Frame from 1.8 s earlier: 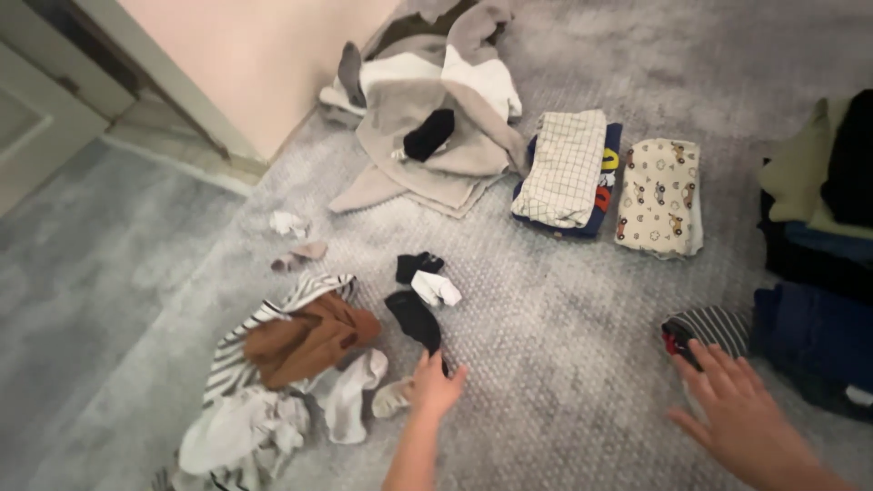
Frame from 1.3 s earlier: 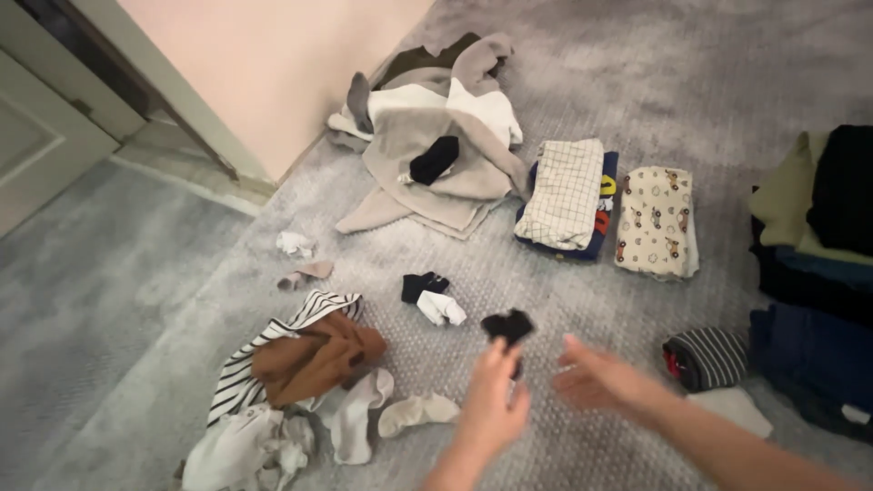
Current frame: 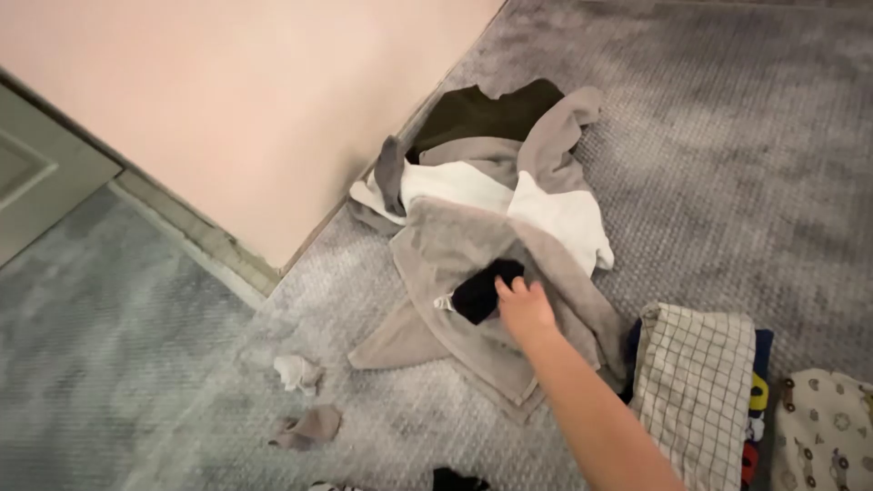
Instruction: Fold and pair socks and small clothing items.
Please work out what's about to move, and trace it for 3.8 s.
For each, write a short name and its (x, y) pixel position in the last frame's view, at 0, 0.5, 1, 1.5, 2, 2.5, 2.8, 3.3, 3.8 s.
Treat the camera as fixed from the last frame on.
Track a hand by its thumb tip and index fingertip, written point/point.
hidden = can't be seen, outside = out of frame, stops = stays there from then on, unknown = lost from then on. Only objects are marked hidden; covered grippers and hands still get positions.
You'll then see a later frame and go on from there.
black underwear: (484, 291) outside outside outside outside outside outside outside outside
right hand: (511, 313)/(507, 304) (524, 486)/(523, 473) outside outside outside outside outside outside outside

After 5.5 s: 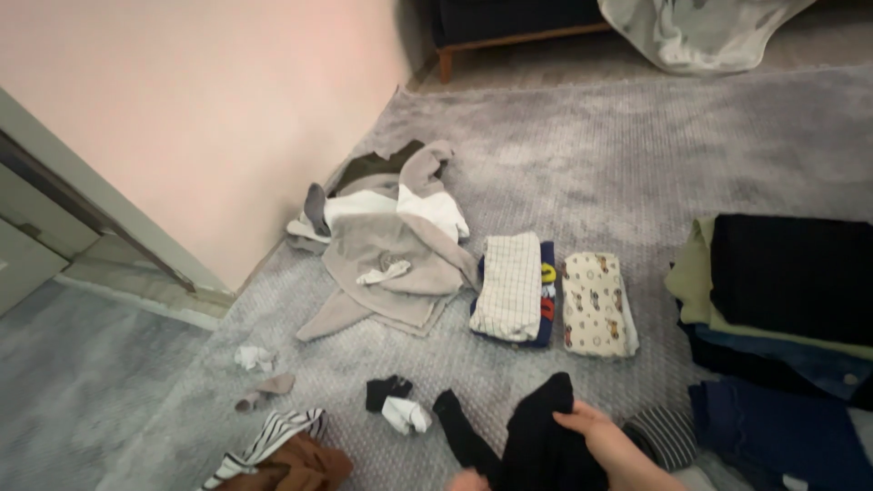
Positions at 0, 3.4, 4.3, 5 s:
black underwear: (548, 443) (549, 482) (548, 490) (533, 490)
right hand: (559, 415)/(548, 414) (548, 475)/(544, 473) (556, 467)/(556, 458) outside/(540, 471)

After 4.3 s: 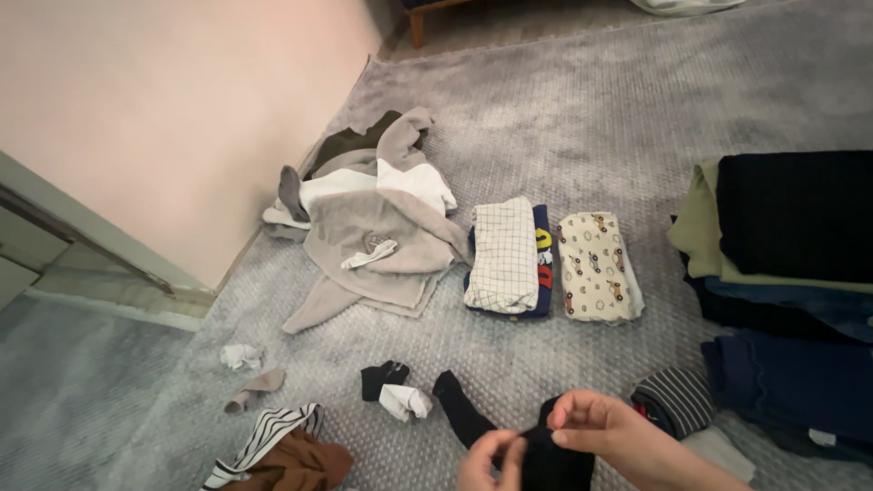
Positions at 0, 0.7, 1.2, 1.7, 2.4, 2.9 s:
left hand: (519, 440)/(513, 431) (507, 443)/(500, 433) (512, 438)/(511, 437) (504, 421)/(506, 423) (507, 423)/(508, 419) (500, 423)/(499, 418)
right hand: (559, 438)/(559, 429) (543, 469)/(541, 445) (552, 431)/(549, 429) (557, 422)/(557, 419) (549, 447)/(545, 426) (554, 440)/(556, 423)

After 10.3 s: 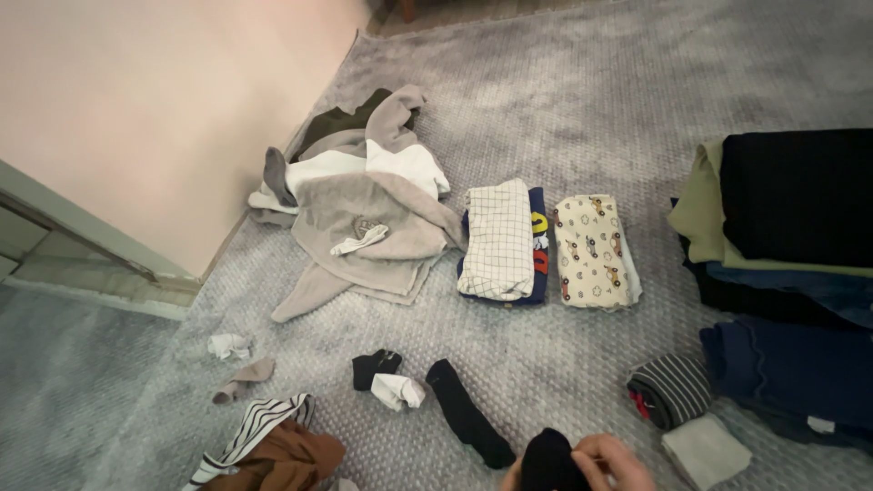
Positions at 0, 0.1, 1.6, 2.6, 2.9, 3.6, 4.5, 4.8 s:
black underwear: (551, 462) (552, 462) (613, 433) (652, 388) (649, 391) hidden hidden hidden
small brown pants: (289, 460) (289, 460) (289, 460) (289, 460) (289, 460) (289, 460) (295, 431) (254, 343)
right hand: (577, 453)/(583, 456) (583, 446)/(588, 448) (638, 439)/(633, 414) (646, 421)/(657, 363) (643, 431)/(654, 366) (533, 406)/(523, 384) (260, 409)/(259, 402) (101, 328)/(113, 313)

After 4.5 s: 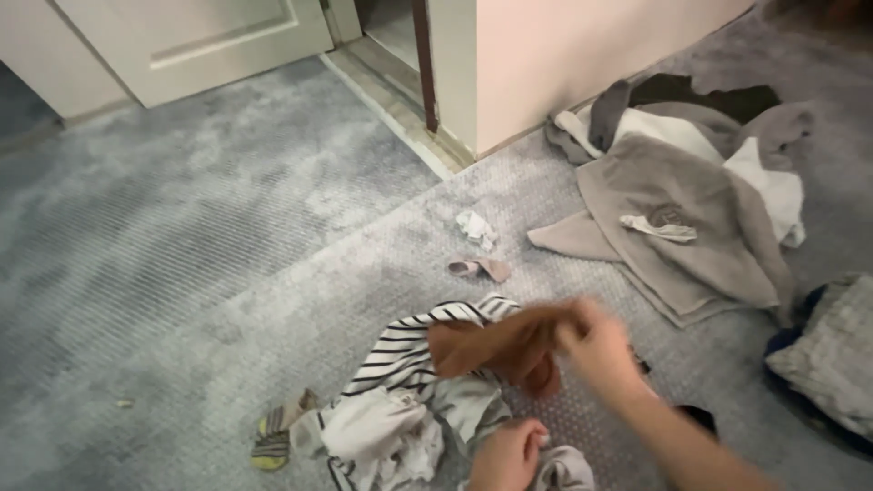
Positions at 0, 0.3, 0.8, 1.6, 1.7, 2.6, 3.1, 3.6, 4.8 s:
small brown pants: (502, 346) (608, 277) (723, 386) (681, 378) (717, 388) (667, 406) (707, 328) (622, 355) (820, 420)
left hand: (537, 440)/(540, 436) (536, 411)/(528, 390) (644, 451)/(637, 423) (771, 434)/(775, 421) (793, 451)/(794, 432) (700, 384)/(689, 378) (593, 319)/(603, 326) (740, 306)/(761, 328) (831, 471)/(837, 406)
right hand: (563, 330)/(561, 322) (715, 215)/(714, 205) outside (689, 451)/(672, 448) unknown

